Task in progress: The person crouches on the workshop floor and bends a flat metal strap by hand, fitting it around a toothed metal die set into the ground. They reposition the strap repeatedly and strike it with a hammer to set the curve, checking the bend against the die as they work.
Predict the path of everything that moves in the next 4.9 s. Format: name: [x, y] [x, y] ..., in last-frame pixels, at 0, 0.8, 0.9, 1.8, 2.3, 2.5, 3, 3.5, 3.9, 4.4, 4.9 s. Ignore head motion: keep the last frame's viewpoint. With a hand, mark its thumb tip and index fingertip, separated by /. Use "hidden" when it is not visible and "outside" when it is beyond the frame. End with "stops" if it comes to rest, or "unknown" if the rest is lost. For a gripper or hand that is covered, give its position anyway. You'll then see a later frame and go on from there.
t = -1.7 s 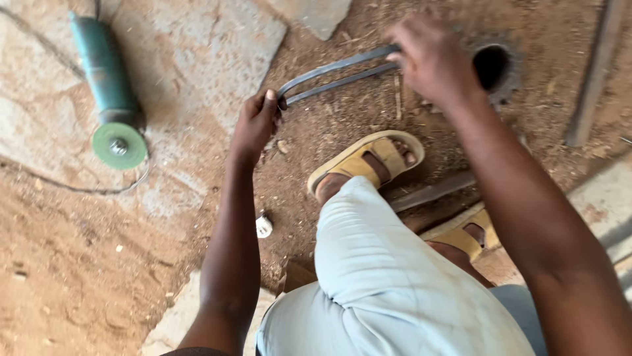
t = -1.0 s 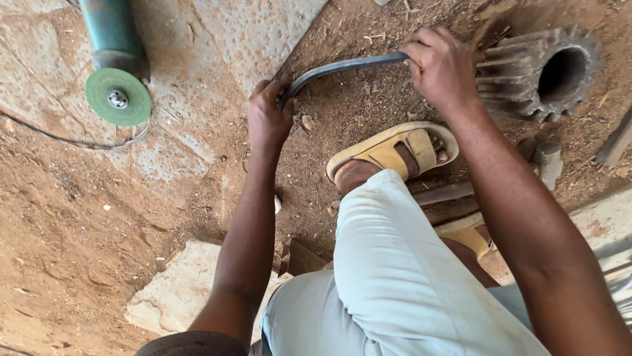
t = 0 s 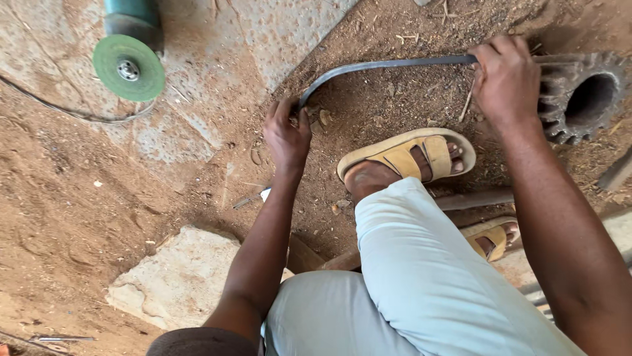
left hand: [302, 107]/[299, 101] [300, 105]/[297, 102] [303, 106]/[299, 103] [312, 108]/[308, 102] [311, 110]/[307, 106] [308, 108]/[303, 103] [299, 101]/[297, 98] [299, 98]/[295, 95] [302, 98]/[296, 95] [303, 100]/[298, 98] [285, 101]/[284, 98]
right hand: [479, 58]/[475, 53] [479, 52]/[477, 50] [481, 64]/[477, 55] [495, 62]/[490, 58] [489, 65]/[485, 59] [482, 62]/[481, 57] [473, 58]/[469, 54] [471, 56]/[470, 51] [473, 56]/[470, 53] [477, 54]/[474, 55] [476, 58]/[475, 55]

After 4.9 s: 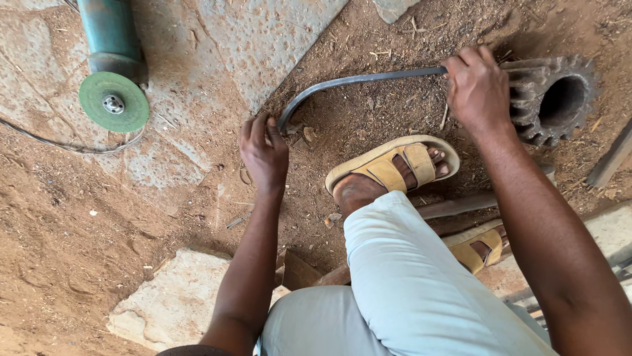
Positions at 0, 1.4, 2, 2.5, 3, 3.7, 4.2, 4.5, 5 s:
curved metal strap: [357, 78] [534, 84] [546, 80] [507, 77] [541, 77] [515, 84] [508, 71] [491, 59] [405, 14]
wooden-handled hammer: [471, 202] [477, 184] [611, 209] [560, 118] outside outside [584, 135] [525, 175] [493, 191]
left hand: [269, 119]/[268, 116] [466, 102]/[448, 100] [463, 107]/[452, 99] [468, 114]/[452, 102] [480, 95]/[460, 91] [454, 89]/[436, 91] [458, 69]/[440, 66] [411, 96]/[404, 105] [360, 124]/[363, 91]
right hand: [449, 64]/[448, 61] [460, 178]/[466, 191] [577, 222]/[566, 212] [520, 140]/[536, 135] outside outside [564, 151]/[545, 146] [515, 171]/[496, 167] [421, 69]/[426, 54]

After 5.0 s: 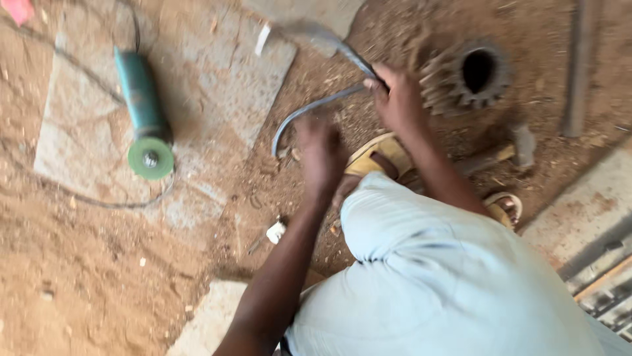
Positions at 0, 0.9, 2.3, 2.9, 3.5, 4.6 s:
curved metal strap: [341, 46] [329, 108] [336, 106] [339, 105] [318, 106] hidden
left hand: [336, 134]/[329, 108] [282, 150]/[279, 147] [290, 164]/[285, 162] [293, 165]/[278, 160] [269, 144]/[264, 144] [325, 144]/[327, 140]
right hand: [367, 79]/[366, 68] [339, 104]/[338, 100] [413, 79]/[411, 77] [408, 76]/[403, 63] [349, 99]/[339, 98] outside

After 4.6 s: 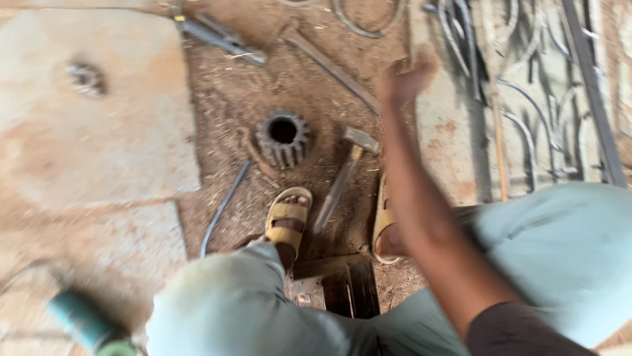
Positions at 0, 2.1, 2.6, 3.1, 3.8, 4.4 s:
straight metal strap: hidden outside outside outside [155, 302] hidden
left hand: [245, 241]/[246, 237] outside outside outside/[10, 242] [172, 337]/[176, 341] [97, 342]/[102, 344]

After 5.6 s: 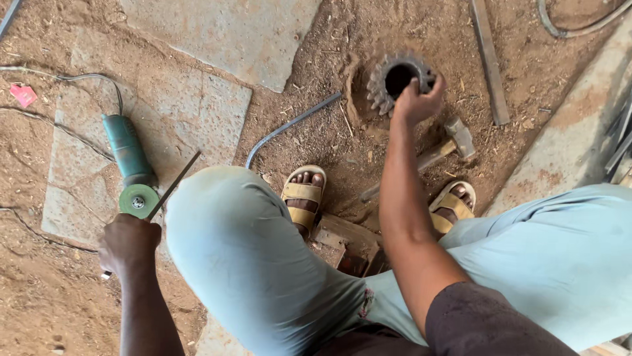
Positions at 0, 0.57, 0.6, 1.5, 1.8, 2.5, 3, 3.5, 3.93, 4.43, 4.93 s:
straight metal strap: [158, 206] [109, 237] [109, 235] [165, 167] [157, 156] [167, 163] [156, 137] [275, 115] [297, 121] [298, 128] [295, 129]
left hand: [141, 226]/[139, 240] [142, 188]/[134, 205] [142, 187]/[135, 204] [139, 171]/[131, 172] [130, 150]/[123, 153] [141, 164]/[141, 165] [141, 143]/[131, 141] [248, 145]/[244, 140] [262, 145]/[259, 137] [265, 149]/[263, 146] [262, 150]/[258, 145]
right hand: [418, 76]/[442, 67] [434, 62]/[435, 55] [441, 65]/[440, 60] [397, 59]/[401, 57] [366, 78]/[385, 63] [359, 85]/[381, 56] [366, 77]/[382, 59] [354, 89]/[343, 67] [347, 93]/[342, 86] [350, 91]/[346, 89] [354, 91]/[351, 92]

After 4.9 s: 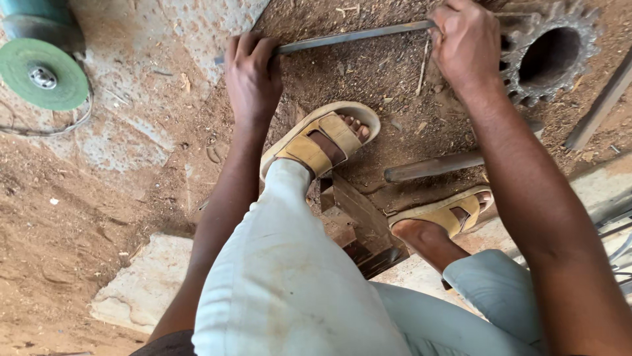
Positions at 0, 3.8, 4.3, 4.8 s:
straight metal strap: [336, 39] hidden hidden outside

